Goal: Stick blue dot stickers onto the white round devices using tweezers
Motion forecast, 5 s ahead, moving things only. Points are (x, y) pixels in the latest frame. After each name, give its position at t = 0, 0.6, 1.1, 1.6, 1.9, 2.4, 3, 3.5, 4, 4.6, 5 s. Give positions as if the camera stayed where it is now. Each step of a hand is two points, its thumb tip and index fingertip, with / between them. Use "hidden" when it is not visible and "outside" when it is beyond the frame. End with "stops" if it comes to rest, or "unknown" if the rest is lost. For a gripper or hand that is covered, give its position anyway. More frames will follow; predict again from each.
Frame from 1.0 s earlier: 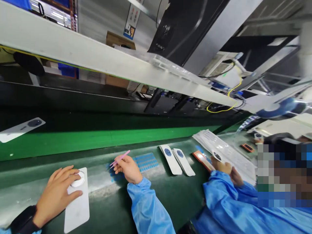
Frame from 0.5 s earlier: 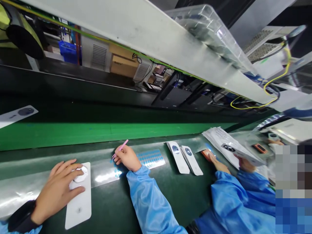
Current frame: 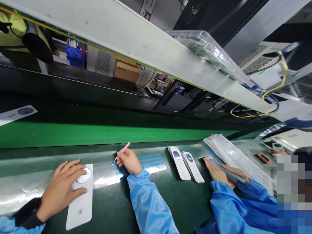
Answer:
pink tweezers: (122, 152) (104, 160) (103, 160) stops
blue dot sticker: (113, 163) (90, 175) stops
left hand: (83, 187)/(85, 177) (81, 189)/(90, 172) (81, 189)/(90, 173) (80, 190)/(90, 174) (81, 190)/(90, 173) (80, 190)/(90, 173) (81, 190)/(90, 173) (81, 190)/(91, 173) (82, 190)/(92, 174) (84, 190)/(89, 182) (82, 189)/(90, 180)
right hand: (112, 151)/(118, 155) (92, 161)/(98, 165) (91, 163)/(97, 166) (90, 162)/(96, 166) (91, 161)/(96, 166) (91, 162)/(96, 166) (93, 163)/(96, 167) (95, 164)/(95, 167) (92, 163)/(95, 167) stops

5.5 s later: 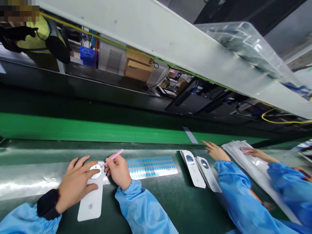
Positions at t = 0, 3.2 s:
white phone back cover: (91, 191) (100, 164)
left hand: (92, 183)/(99, 174) (101, 168)/(103, 165)
right hand: (102, 158)/(107, 162) (106, 153)/(109, 154)

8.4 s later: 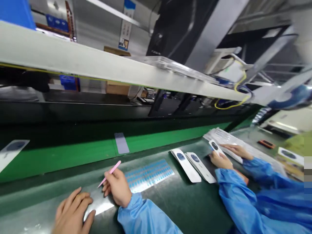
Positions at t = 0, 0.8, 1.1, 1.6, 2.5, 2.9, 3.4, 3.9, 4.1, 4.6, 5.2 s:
pink tweezers: (110, 174) (116, 146) (123, 158) (131, 174) (133, 176) (131, 178) (131, 178) (128, 179) (125, 182) (125, 184) (124, 185)
white phone back cover: (121, 143) (112, 143) (110, 164) (92, 226) outside outside (102, 233) outside stops
blue dot sticker: hidden hidden hidden hidden hidden hidden (125, 197) (117, 199) (112, 203) stops
left hand: (86, 212)/(93, 204) (103, 201)/(105, 194) (87, 194)/(93, 181) (87, 210)/(92, 198) (90, 218)/(91, 206) (103, 216)/(107, 203) (103, 221)/(105, 206) (104, 223)/(109, 199) (104, 224)/(110, 201) (106, 226)/(107, 211) (107, 228)/(107, 213)
right hand: (101, 172)/(105, 177) (110, 151)/(112, 148) (121, 168)/(116, 164) (122, 185)/(125, 190) (123, 183)/(128, 183) (121, 184)/(126, 186) (121, 183)/(126, 187) (119, 182)/(123, 186) (113, 186)/(118, 192) (112, 190)/(117, 194) (111, 190)/(116, 195)

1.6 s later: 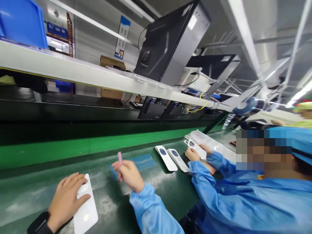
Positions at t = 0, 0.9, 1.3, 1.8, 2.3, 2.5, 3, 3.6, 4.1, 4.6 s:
pink tweezers: (120, 161) (122, 165) (120, 167) (120, 167) (118, 166) (114, 169) (114, 170) stops
white phone back cover: (85, 205) (82, 211) (94, 210) (94, 209) (97, 214) (97, 214) (97, 213) stops
blue dot sticker: hidden hidden hidden (115, 182) (107, 181) (103, 185) (103, 186) stops
left hand: (81, 193)/(86, 185) (84, 199)/(85, 191) (95, 198)/(98, 188) (95, 202)/(97, 191) (96, 204)/(101, 185) (96, 205)/(101, 186) (97, 206)/(98, 193) stops
right hand: (112, 169)/(114, 173) (113, 170)/(117, 171) (112, 172)/(115, 174) (111, 171)/(115, 175) (109, 167)/(113, 173) (104, 171)/(108, 177) (103, 174)/(107, 179) (103, 176)/(106, 180) stops

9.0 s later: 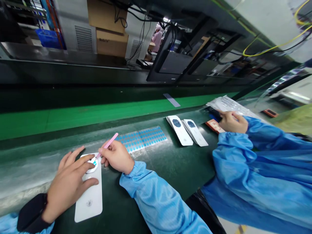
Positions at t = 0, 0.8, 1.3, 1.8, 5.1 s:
pink tweezers: (107, 146) (106, 147) (107, 145) (106, 146) (107, 135)
right hand: (95, 151)/(98, 153) (95, 151)/(97, 154) (95, 151)/(98, 153) (94, 152)/(98, 153) (89, 131)/(103, 141)

